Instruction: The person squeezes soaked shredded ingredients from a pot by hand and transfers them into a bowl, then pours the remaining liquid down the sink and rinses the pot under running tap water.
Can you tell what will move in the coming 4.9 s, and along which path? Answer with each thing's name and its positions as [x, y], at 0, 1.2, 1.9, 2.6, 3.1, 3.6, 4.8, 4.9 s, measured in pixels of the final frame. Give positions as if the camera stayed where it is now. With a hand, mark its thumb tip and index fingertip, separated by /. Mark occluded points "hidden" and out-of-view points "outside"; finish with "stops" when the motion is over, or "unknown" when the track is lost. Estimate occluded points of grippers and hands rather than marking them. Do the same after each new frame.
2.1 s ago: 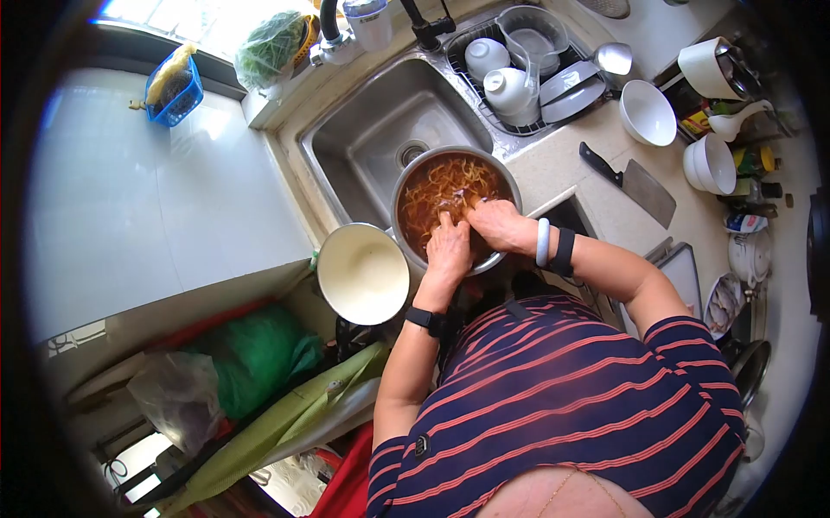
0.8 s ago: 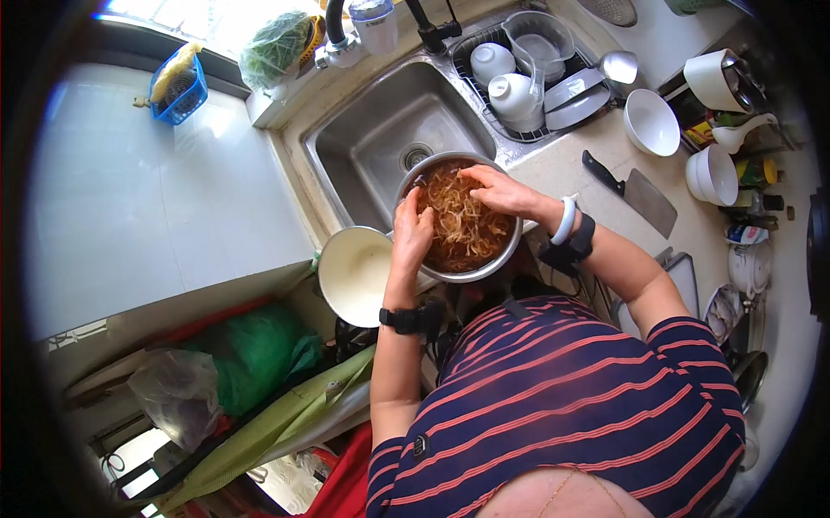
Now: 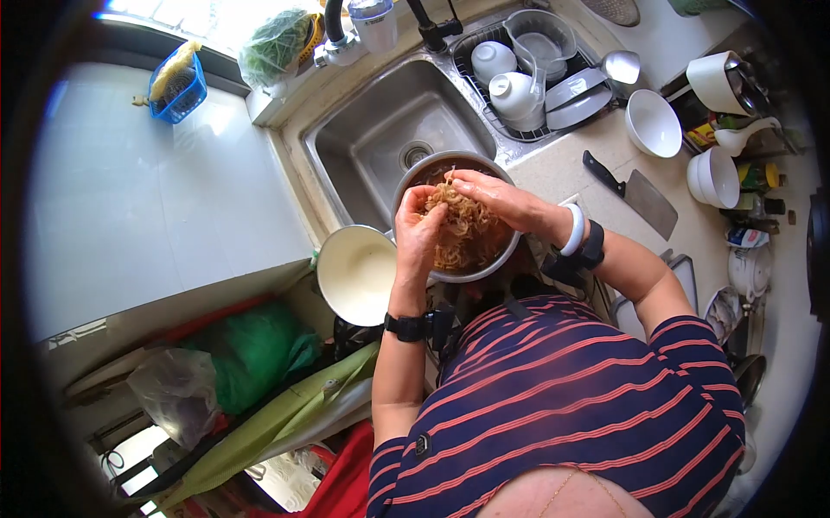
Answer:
clump of soaked shredded strips: [455, 211] [454, 214] [440, 212] [443, 223] [428, 219] [439, 200] [453, 203] [451, 203]
left hand: [445, 202]/[438, 187] [431, 197]/[430, 187] [454, 198]/[440, 178] [438, 206]/[425, 189] [417, 207]/[406, 190] [433, 194]/[423, 175] [471, 200]/[467, 197] [470, 201]/[466, 200]
right hand: [460, 185]/[448, 173] [460, 177]/[455, 182] [447, 183]/[429, 177] [453, 188]/[445, 182] [476, 211]/[470, 200] [447, 169]/[422, 187] [451, 182]/[438, 191] [448, 183]/[435, 193]

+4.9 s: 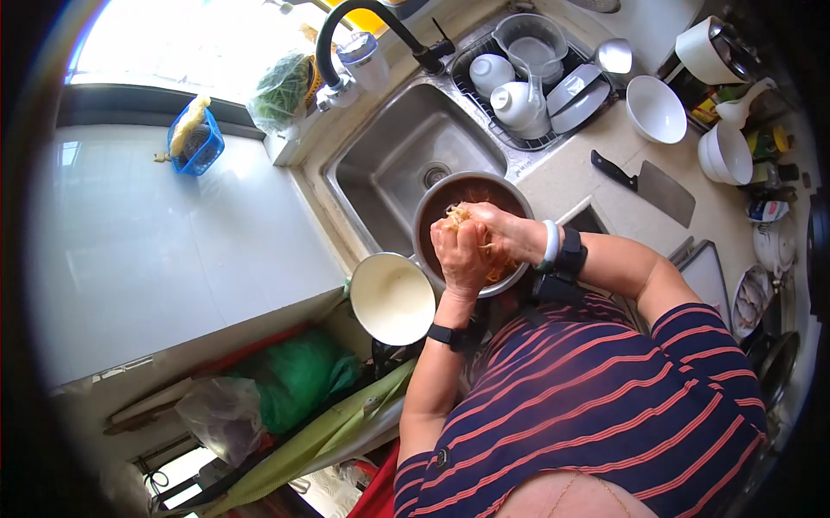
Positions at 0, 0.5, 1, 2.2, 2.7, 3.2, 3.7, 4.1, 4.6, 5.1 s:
clump of soaked shredded strips: [462, 225] [465, 224] [466, 223] [396, 309] stops
left hand: [479, 221]/[475, 220] [474, 220]/[471, 221] [446, 209]/[450, 209] [384, 302]/[381, 293] [378, 289]/[375, 283] [457, 216]/[447, 200] [465, 224]/[455, 215] [470, 236]/[464, 228] [475, 230]/[475, 221] [462, 217]/[461, 216]
right hand: [459, 205]/[449, 215] [459, 198]/[446, 210] [462, 195]/[444, 205] [391, 293]/[389, 286] [423, 264]/[416, 262] [476, 203]/[457, 191] [480, 219]/[475, 207] [507, 257]/[481, 226] [493, 254]/[478, 223] [481, 231]/[480, 219]

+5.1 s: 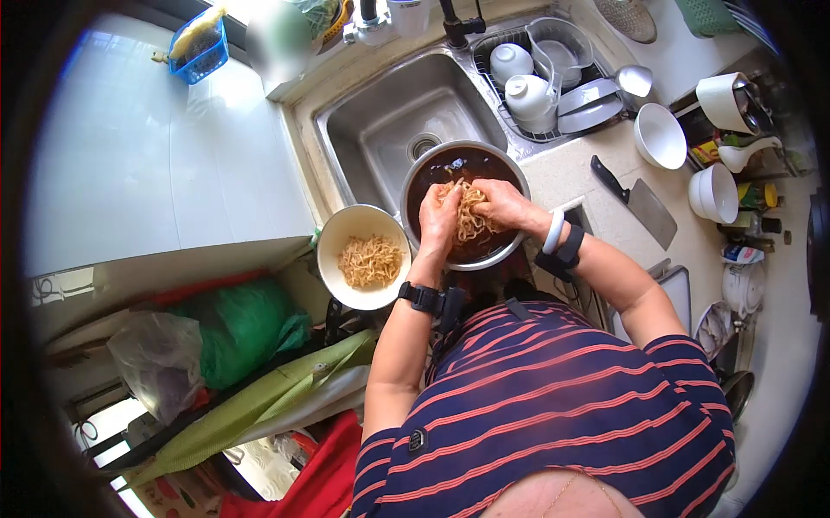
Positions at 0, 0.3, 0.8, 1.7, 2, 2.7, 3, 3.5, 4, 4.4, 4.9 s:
clump of soaked shredded strips: [469, 214] [467, 206] [470, 213] [469, 222] [472, 227] [462, 193] [456, 196] [456, 198] [484, 201] stops
left hand: [457, 186]/[456, 185] [452, 191]/[447, 188] [455, 184]/[449, 166] [454, 198]/[456, 198] [450, 198]/[462, 194] [469, 178]/[455, 175] [454, 179]/[450, 173] [439, 178]/[452, 171] [500, 210]/[489, 193] [501, 195]/[487, 195] [499, 193]/[483, 198]
right hand: [474, 204]/[475, 192] [480, 201]/[475, 192] [470, 186]/[464, 172] [467, 203]/[476, 200] [463, 201]/[457, 206] [466, 152]/[442, 176] [467, 156]/[440, 178] [483, 164]/[465, 185] [469, 170]/[458, 179] [481, 191]/[465, 184] [482, 199]/[464, 191]

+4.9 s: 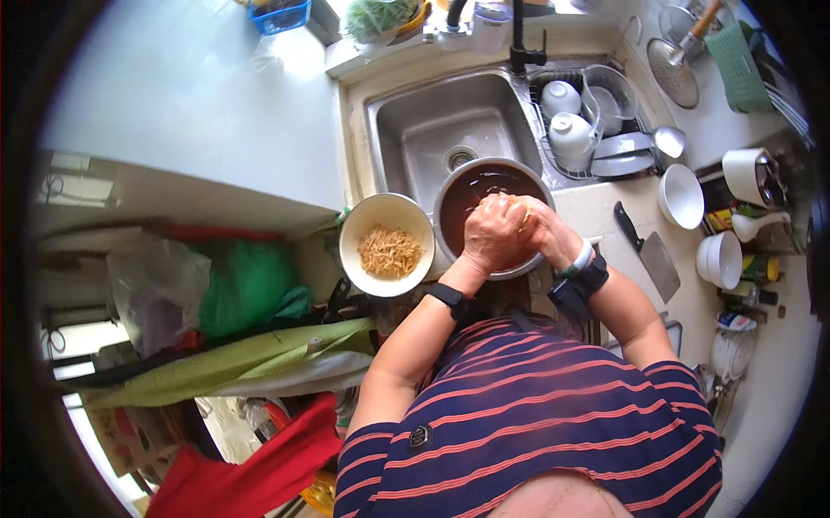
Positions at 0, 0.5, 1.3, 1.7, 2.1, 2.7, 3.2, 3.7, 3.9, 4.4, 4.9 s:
clump of soaked shredded strips: [516, 215] [507, 209] [377, 229] [386, 239] stops
left hand: [533, 211]/[519, 212] [502, 183]/[504, 185] [390, 224]/[382, 217] [387, 251]/[388, 243] [470, 212]/[465, 209] [481, 212]/[482, 198] [484, 229]/[485, 225] [489, 248]/[490, 243] [492, 254]/[492, 247] [487, 241]/[483, 232] [466, 243]/[479, 235]
right hand: [516, 214]/[501, 203] [514, 183]/[496, 185] [506, 193]/[494, 195] [505, 200]/[497, 193] [511, 208]/[503, 191] [512, 214]/[503, 192] [519, 223]/[508, 212] [503, 245]/[503, 241] [500, 255]/[500, 243] [488, 261]/[480, 254] [480, 261]/[465, 249]

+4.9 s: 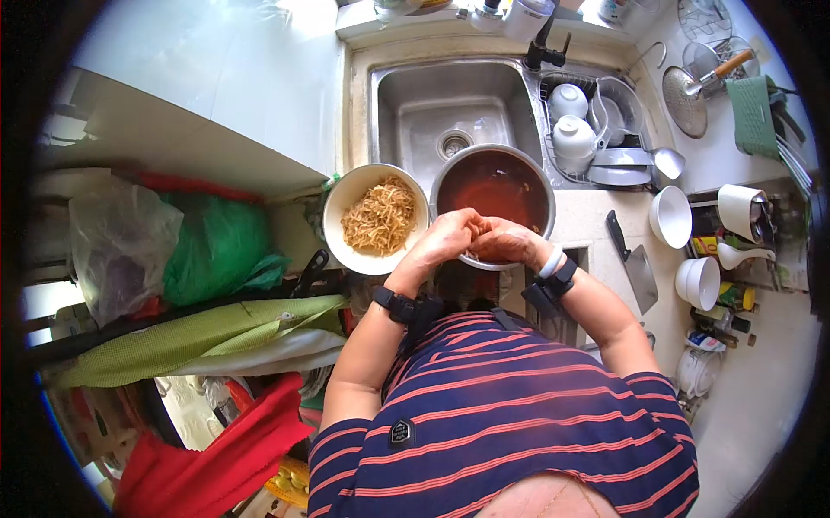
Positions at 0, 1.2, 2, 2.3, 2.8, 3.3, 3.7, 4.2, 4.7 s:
small clump of soaked shredded strips: [477, 231] [482, 219] [485, 209] [488, 214] [493, 211] [431, 216] [373, 223] hidden hidden
left hand: [462, 228]/[476, 222] [474, 186]/[492, 190] [479, 174]/[492, 187] [494, 174]/[505, 184] [491, 175]/[484, 200] [434, 179]/[436, 201] [396, 229]/[386, 219] [483, 198]/[486, 189] [480, 216]/[479, 210]
right hand: [475, 248]/[460, 234] [494, 206]/[489, 198] [520, 189]/[517, 182] [502, 209]/[503, 197] [524, 201]/[518, 194] [529, 201]/[523, 188] [523, 198]/[511, 185] [516, 204]/[511, 194] [507, 214]/[509, 214]

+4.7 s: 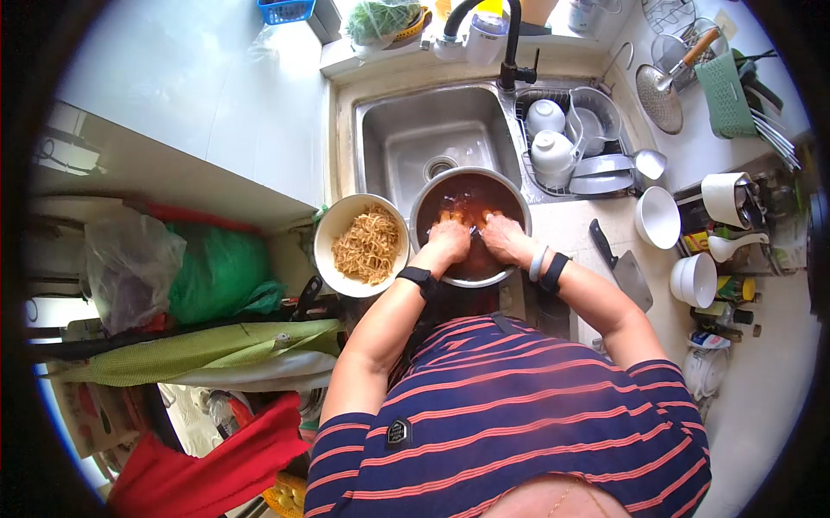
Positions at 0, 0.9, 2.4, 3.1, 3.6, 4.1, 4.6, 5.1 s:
left hand: [461, 236]/[461, 232] [452, 268]/[466, 267] [449, 208]/[469, 211] [447, 205]/[454, 215] [366, 210]/[374, 219] [366, 241]/[361, 224] [418, 242]/[417, 228] [441, 243]/[443, 236]
right hand: [488, 233]/[491, 233] [465, 271]/[462, 265] [471, 219]/[456, 212] [463, 214]/[457, 208] [496, 216]/[487, 192] [495, 225]/[492, 221] [459, 253]/[455, 249] [464, 272]/[461, 270]

